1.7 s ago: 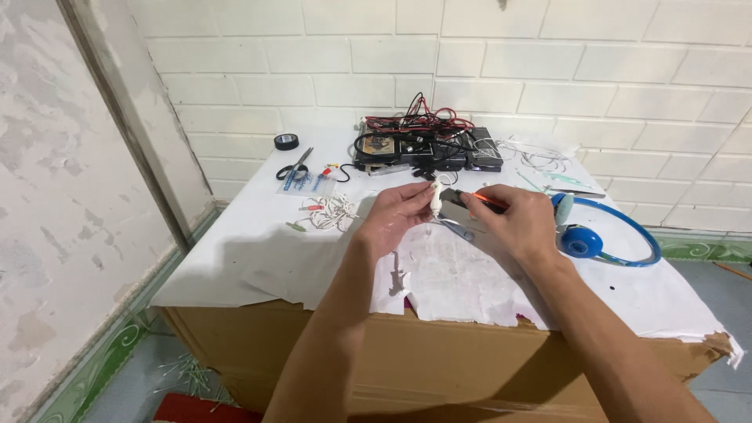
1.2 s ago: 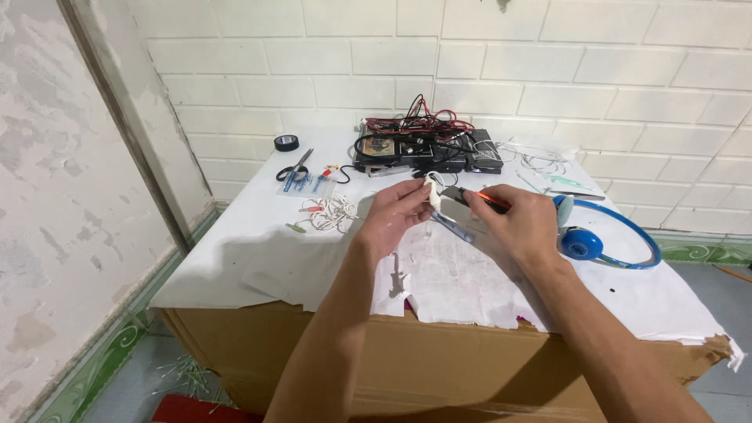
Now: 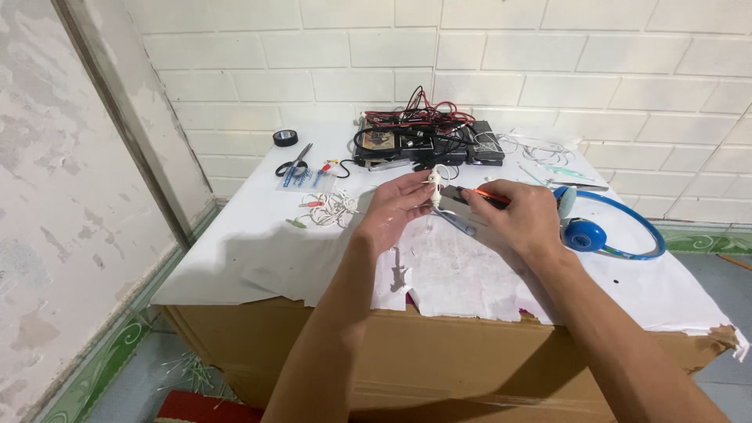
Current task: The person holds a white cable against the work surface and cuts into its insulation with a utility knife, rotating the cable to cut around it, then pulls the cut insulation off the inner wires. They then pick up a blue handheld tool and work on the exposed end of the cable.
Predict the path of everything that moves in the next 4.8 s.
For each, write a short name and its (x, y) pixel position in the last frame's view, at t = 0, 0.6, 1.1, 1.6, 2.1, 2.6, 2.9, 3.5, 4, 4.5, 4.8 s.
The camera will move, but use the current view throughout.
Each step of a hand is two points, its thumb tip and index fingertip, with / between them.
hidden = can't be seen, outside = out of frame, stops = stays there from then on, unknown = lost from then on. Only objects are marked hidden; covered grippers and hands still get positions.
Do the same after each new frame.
orange and black utility knife: (486, 197) (490, 195) (490, 194) (486, 194) (488, 193) (499, 178) (463, 212) (458, 245) stops
white cable with inline control: (436, 190) (434, 187) (435, 190) (430, 190) (432, 186) (436, 178) (438, 173) (444, 174) stops
left hand: (435, 188)/(432, 174) (428, 184)/(422, 171) (425, 178)/(423, 168) (426, 179)/(424, 167) (431, 185)/(412, 161) (424, 176)/(423, 168) (422, 175)/(421, 166) (430, 176)/(427, 169) (432, 178)/(428, 170) stops
right hand: (469, 198)/(478, 195) (472, 193)/(483, 190) (470, 192)/(484, 189) (472, 195)/(483, 191) (477, 193)/(486, 191) (491, 176)/(497, 169) (462, 188)/(460, 188) (452, 204)/(447, 217) (454, 208)/(450, 221) stops

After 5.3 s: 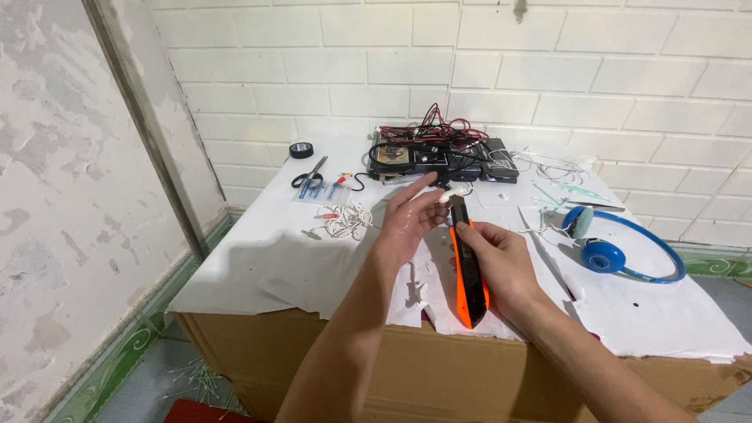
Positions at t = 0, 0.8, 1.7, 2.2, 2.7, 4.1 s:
orange and black utility knife: (466, 264) (520, 214) (516, 224) (551, 236) (548, 236) (564, 239)
white cable with inline control: (452, 193) (468, 197) (482, 186) (478, 192) (478, 194) (472, 188)
left hand: (441, 191)/(434, 176) (474, 198)/(451, 171) (474, 175)/(486, 174) (473, 186)/(486, 179) (476, 189)/(483, 180) (464, 181)/(478, 177)
right hand: (460, 227)/(455, 236) (483, 210)/(491, 210) (492, 178)/(499, 198) (523, 216)/(529, 215) (518, 220)/(527, 220) (531, 224)/(532, 228)

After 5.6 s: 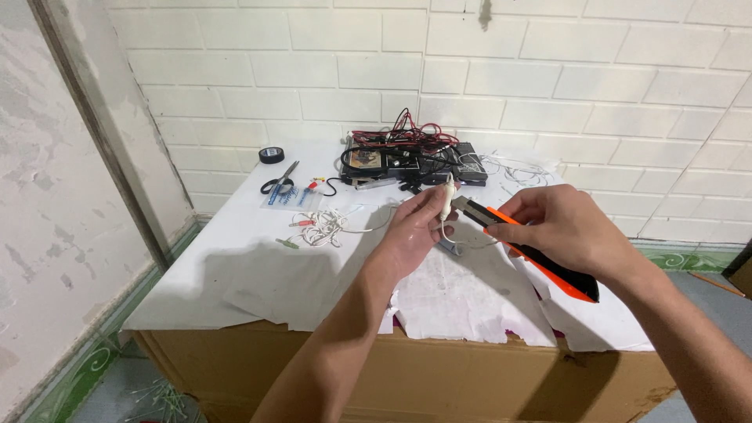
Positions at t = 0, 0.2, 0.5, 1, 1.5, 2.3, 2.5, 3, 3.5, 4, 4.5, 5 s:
orange and black utility knife: (529, 247) (530, 246) (524, 245) (514, 235) (511, 236) (512, 244) (514, 244) (523, 239) (514, 242) (516, 243) (518, 243) (537, 235)
white cable with inline control: (448, 199) (448, 199) (444, 198) (439, 194) (433, 194) (439, 194) stops
left hand: (443, 193)/(456, 187) (441, 192)/(454, 187) (435, 191)/(449, 186) (429, 185)/(443, 185) (426, 179)/(439, 185) (432, 181)/(442, 179) (436, 181)/(443, 179) (436, 183)/(445, 181) (436, 183)/(448, 178) (439, 184)/(449, 179) (442, 182)/(450, 181) (437, 180)/(450, 171)
right hand: (494, 239)/(501, 237) (495, 237)/(500, 234) (492, 236)/(494, 234) (484, 218)/(489, 217) (486, 226)/(489, 215) (485, 234)/(487, 224) (487, 233)/(489, 225) (492, 231)/(495, 224) (489, 233)/(490, 226) (490, 235)/(493, 225) (493, 229)/(491, 224) (530, 203)/(512, 212)

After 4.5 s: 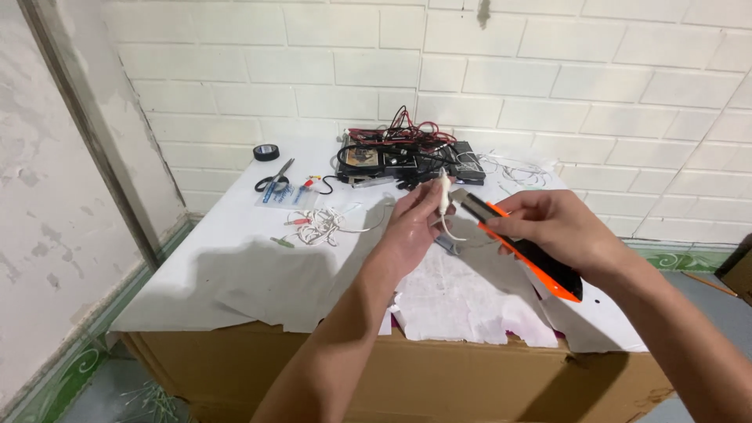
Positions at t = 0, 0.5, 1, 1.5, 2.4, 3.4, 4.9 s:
orange and black utility knife: (519, 243) (538, 236) (517, 240) (478, 182) (472, 195) (474, 195) (478, 199)
white cable with inline control: (444, 194) (442, 190) (434, 171) (423, 172) (418, 182) stops
left hand: (442, 181)/(451, 181) (438, 179)/(451, 170) (442, 177)/(435, 197) (421, 158)/(422, 161) (416, 173)/(422, 171) (412, 173)/(424, 169) (417, 178)/(428, 174)
right hand: (495, 229)/(492, 224) (531, 203)/(513, 212) (509, 233)/(503, 208) (474, 194)/(476, 171) (473, 213)/(474, 184) (481, 217)/(476, 187) (482, 219)/(481, 192)

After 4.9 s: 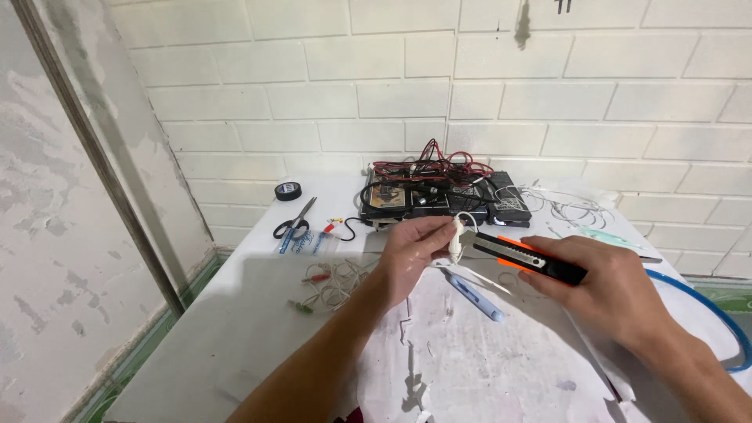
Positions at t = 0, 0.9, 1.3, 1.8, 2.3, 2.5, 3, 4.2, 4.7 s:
orange and black utility knife: (526, 257) (531, 249) (526, 253) (529, 253) (525, 257) (529, 256) (528, 256) (538, 266) (564, 229)
left hand: (449, 232)/(462, 224) (446, 220)/(457, 211) (448, 224)/(460, 214) (455, 225)/(461, 210) (458, 228)/(460, 224) (455, 228)/(461, 223) (455, 226)/(463, 222) (451, 212)/(469, 215) (448, 210)/(455, 212)
right hand: (533, 284)/(529, 247) (530, 278)/(530, 245) (527, 283)/(523, 248) (530, 284)/(529, 253) (530, 283)/(527, 253) (528, 283)/(532, 253) (528, 284)/(529, 257) (533, 280)/(521, 265) (542, 249)/(551, 250)

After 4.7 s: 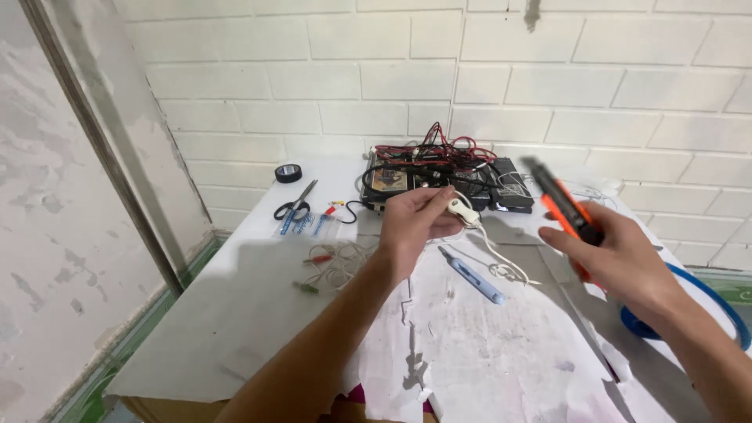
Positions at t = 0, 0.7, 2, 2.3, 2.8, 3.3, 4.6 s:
orange and black utility knife: (566, 214) (563, 201) (554, 280) (541, 286) (520, 276) (519, 237) (490, 251)
white cable with inline control: (463, 211) (477, 242) (493, 298) (496, 319) (483, 323) (477, 318) (487, 322)
small white plastic casing cover: hidden (516, 220) (500, 273) stops
left hand: (450, 194)/(457, 196) (464, 222)/(463, 230) (468, 283)/(470, 289) (437, 274)/(407, 294) (414, 306)/(421, 281) (487, 332)/(484, 316) (477, 334)/(487, 318)
right hand: (544, 234)/(553, 235) (520, 233)/(537, 229) (525, 311)/(535, 324) (527, 326)/(534, 322) (502, 321)/(535, 322) (520, 267)/(526, 251) (519, 337)/(512, 328)

